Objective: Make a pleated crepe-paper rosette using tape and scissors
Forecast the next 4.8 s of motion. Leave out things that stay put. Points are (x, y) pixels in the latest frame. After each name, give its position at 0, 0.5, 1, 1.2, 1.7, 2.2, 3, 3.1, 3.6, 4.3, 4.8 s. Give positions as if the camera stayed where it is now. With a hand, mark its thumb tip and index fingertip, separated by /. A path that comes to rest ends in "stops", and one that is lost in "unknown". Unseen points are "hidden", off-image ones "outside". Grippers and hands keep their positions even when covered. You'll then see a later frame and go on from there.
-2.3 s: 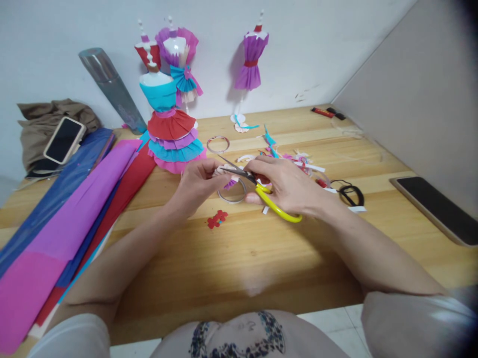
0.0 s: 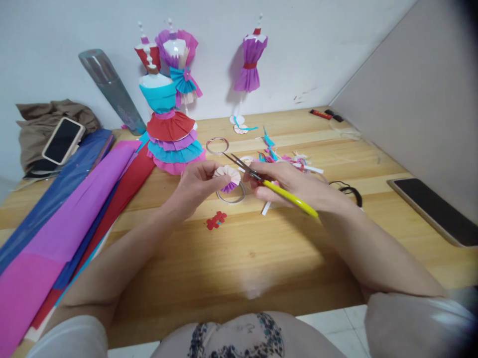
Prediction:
yellow-handled scissors: (265, 184) (263, 174) (261, 175) (267, 167) (265, 170) (256, 181) (252, 182) stops
cream and purple pleated paper rosette: (228, 179) (232, 190) (232, 188) (235, 182) (226, 168) (224, 165) stops
left hand: (236, 177)/(232, 180) (239, 192)/(231, 198) (245, 200)/(245, 183) (247, 199)/(241, 185) (237, 179)/(228, 182) (236, 175)/(226, 178) (238, 177)/(231, 174) (239, 178)/(231, 175) (241, 177)/(231, 177) (241, 176)/(231, 177) (236, 174)/(225, 176)
right hand: (243, 192)/(261, 190) (235, 189)/(244, 173) (235, 188)/(245, 176) (241, 177)/(246, 163) (240, 176)/(244, 166) (234, 186)/(238, 183) (233, 186)/(235, 187) (233, 186)/(235, 188) (228, 187)/(240, 186) (227, 185)/(249, 186) (227, 184)/(247, 189)

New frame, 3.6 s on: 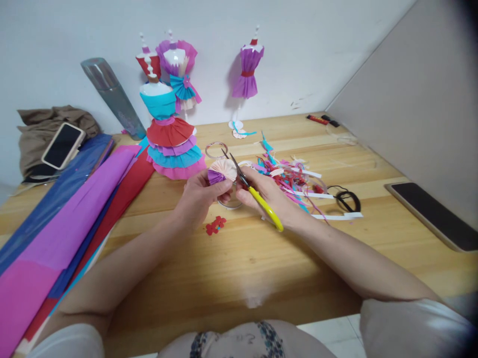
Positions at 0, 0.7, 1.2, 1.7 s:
cream and purple pleated paper rosette: (222, 172) (222, 171) (220, 169) (213, 161)
left hand: (239, 183)/(230, 182) (239, 182)/(230, 183) (235, 179)/(224, 182) (225, 170)/(217, 176)
right hand: (227, 192)/(239, 192) (226, 191)/(248, 192) stops

